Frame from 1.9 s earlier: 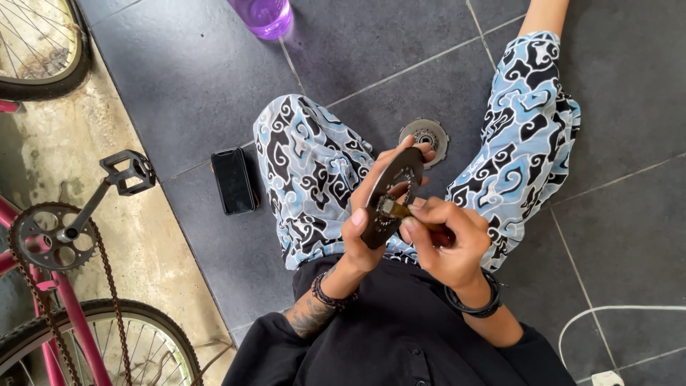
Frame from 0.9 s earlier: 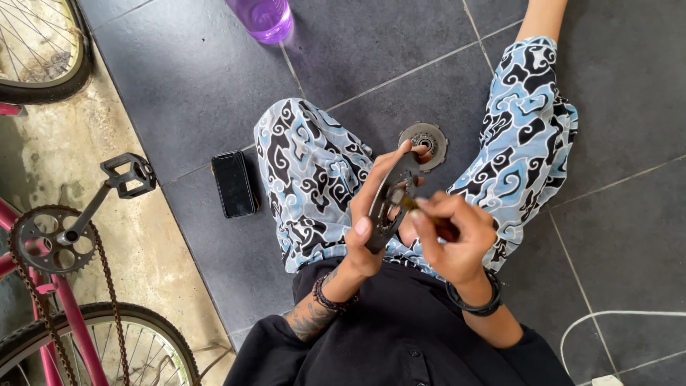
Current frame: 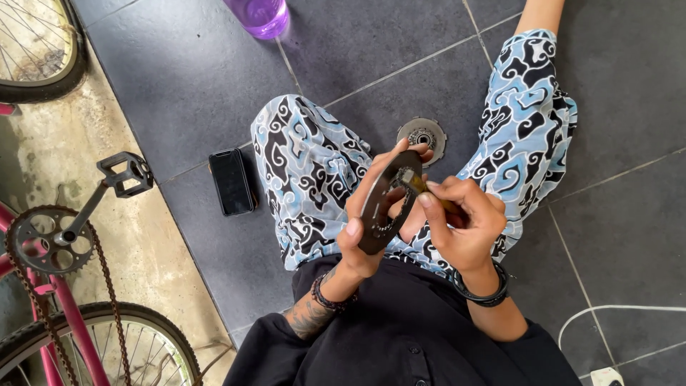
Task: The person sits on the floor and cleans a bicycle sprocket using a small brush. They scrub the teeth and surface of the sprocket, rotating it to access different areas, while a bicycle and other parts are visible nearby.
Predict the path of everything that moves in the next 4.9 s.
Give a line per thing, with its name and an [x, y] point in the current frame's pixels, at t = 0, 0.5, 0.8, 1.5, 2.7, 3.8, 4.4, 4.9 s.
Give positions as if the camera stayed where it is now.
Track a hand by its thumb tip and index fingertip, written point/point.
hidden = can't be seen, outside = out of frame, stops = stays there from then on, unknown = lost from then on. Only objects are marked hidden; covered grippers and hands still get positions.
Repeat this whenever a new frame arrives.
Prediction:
flat dark metal sprocket ring: [390, 202] [389, 199] [390, 200] [396, 205] [375, 191] [388, 195] [383, 192] [381, 192]
left hand: [356, 222]/[406, 142] [354, 222]/[408, 140] [356, 218]/[406, 140] [366, 217]/[417, 146] [334, 205]/[388, 132] [356, 205]/[408, 139] [350, 200]/[400, 133] [351, 203]/[397, 135]
right hand: [428, 191]/[431, 194] [433, 191]/[436, 192] [431, 194]/[434, 196] [435, 189]/[439, 193] [418, 203]/[422, 207] [408, 221]/[418, 223] [403, 225]/[413, 228] [412, 208]/[419, 209]

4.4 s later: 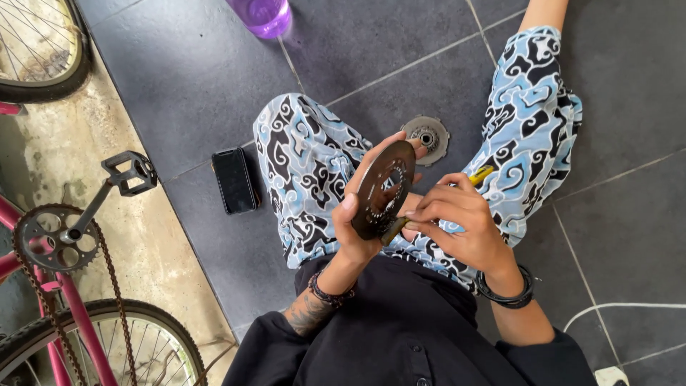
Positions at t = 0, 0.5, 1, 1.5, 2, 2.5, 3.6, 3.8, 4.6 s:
flat dark metal sprocket ring: [384, 190] [382, 190] [385, 190] [392, 195] [404, 198] [396, 200] [367, 190] [370, 187] [392, 189]
small yellow-handled brush: [437, 204] [442, 195] [420, 212] [415, 225] [431, 205] [421, 211] [418, 220] [404, 240] [405, 227]
left hand: [351, 198]/[401, 131] [352, 201]/[398, 133] [351, 205]/[392, 131] [361, 203]/[405, 136] [364, 200]/[423, 144] [360, 206]/[415, 143] [332, 206]/[374, 137] [334, 202]/[374, 128] [361, 173]/[406, 131]
right hand: [404, 224]/[415, 227] [414, 207]/[421, 207] [400, 211]/[408, 215] [405, 222]/[410, 223] [420, 195]/[422, 199] [410, 202]/[413, 211] [414, 219]/[416, 223] [395, 236]/[397, 239] [392, 220]/[392, 223]

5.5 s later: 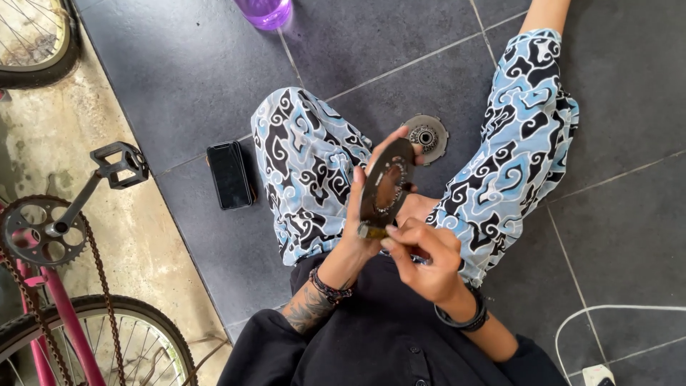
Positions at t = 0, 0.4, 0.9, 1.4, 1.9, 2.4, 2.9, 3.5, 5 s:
flat dark metal sprocket ring: [387, 187] [395, 194] [415, 200] [406, 202] [399, 198] [407, 202] [384, 189] [352, 184] [376, 177]
small yellow-handled brush: [397, 238] [408, 224] [435, 218] [464, 201] [426, 224] [442, 197] [405, 214] [383, 209] [450, 182]
left hand: [354, 167]/[403, 128] [359, 186]/[412, 136] [384, 184]/[440, 147] [373, 191]/[420, 145] [361, 183]/[414, 141] [378, 195]/[435, 149] [360, 181]/[408, 134] [305, 181]/[334, 143] [353, 178]/[367, 153]
right hand: [383, 233]/[389, 237] [400, 217]/[406, 223] [418, 209]/[424, 214] [446, 187]/[453, 208] [405, 217]/[410, 230] [434, 191]/[435, 194] [398, 209]/[408, 214] [354, 224]/[367, 173] [450, 176]/[455, 165]

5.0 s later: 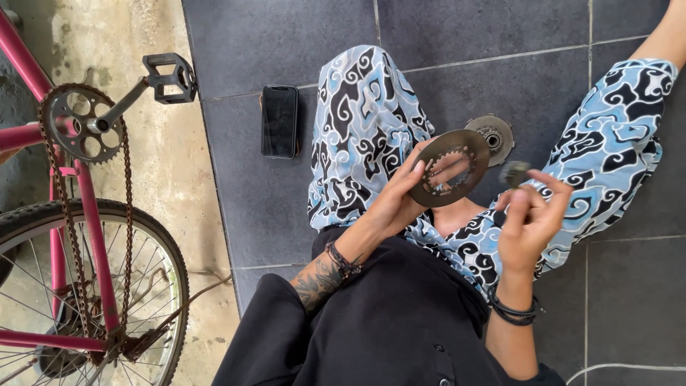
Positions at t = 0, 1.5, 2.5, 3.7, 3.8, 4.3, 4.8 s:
flat dark metal sprocket ring: [448, 168] [484, 168] [467, 160] [501, 191] [505, 189] [507, 186] [514, 194]
small yellow-handled brush: [519, 195] [526, 204] [459, 220] [505, 214] [532, 203] [506, 216] [543, 207]
left hand: [425, 163]/[443, 141] [448, 175]/[497, 133] [427, 155]/[463, 129] [480, 188]/[527, 155] [479, 193]/[528, 159] [478, 191]/[527, 151] [488, 215]/[532, 172]
right hand: [523, 189]/[531, 179] [522, 200]/[527, 201] [456, 215]/[460, 219] [501, 214]/[505, 212] [531, 199]/[532, 201] [499, 212]/[504, 211] [539, 206]/[545, 208]

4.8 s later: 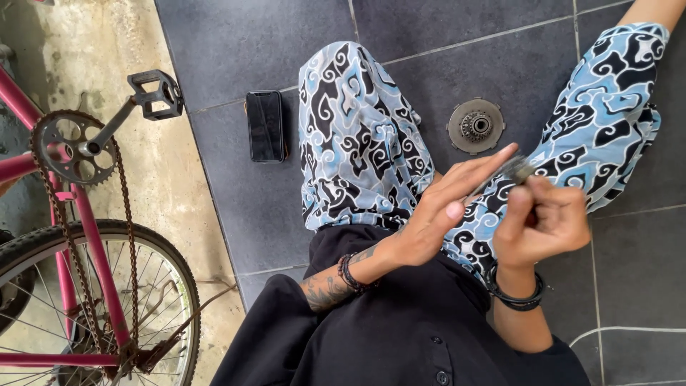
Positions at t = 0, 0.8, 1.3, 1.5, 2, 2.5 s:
flat dark metal sprocket ring: [488, 182] [481, 180] [478, 178] [488, 199] [477, 172] [483, 193]
small yellow-handled brush: [527, 191] [518, 192] [543, 173] [514, 175] [521, 190] [528, 192]
left hand: [461, 206]/[506, 157] [457, 224]/[505, 139] [447, 201]/[500, 141] [453, 224]/[512, 175] [450, 187]/[492, 136] [452, 215]/[496, 161]
right hand: [522, 190]/[531, 191] [515, 195]/[522, 191] [550, 173]/[546, 182] [526, 181]/[516, 196] [517, 188]/[526, 194] [527, 190]/[528, 197]

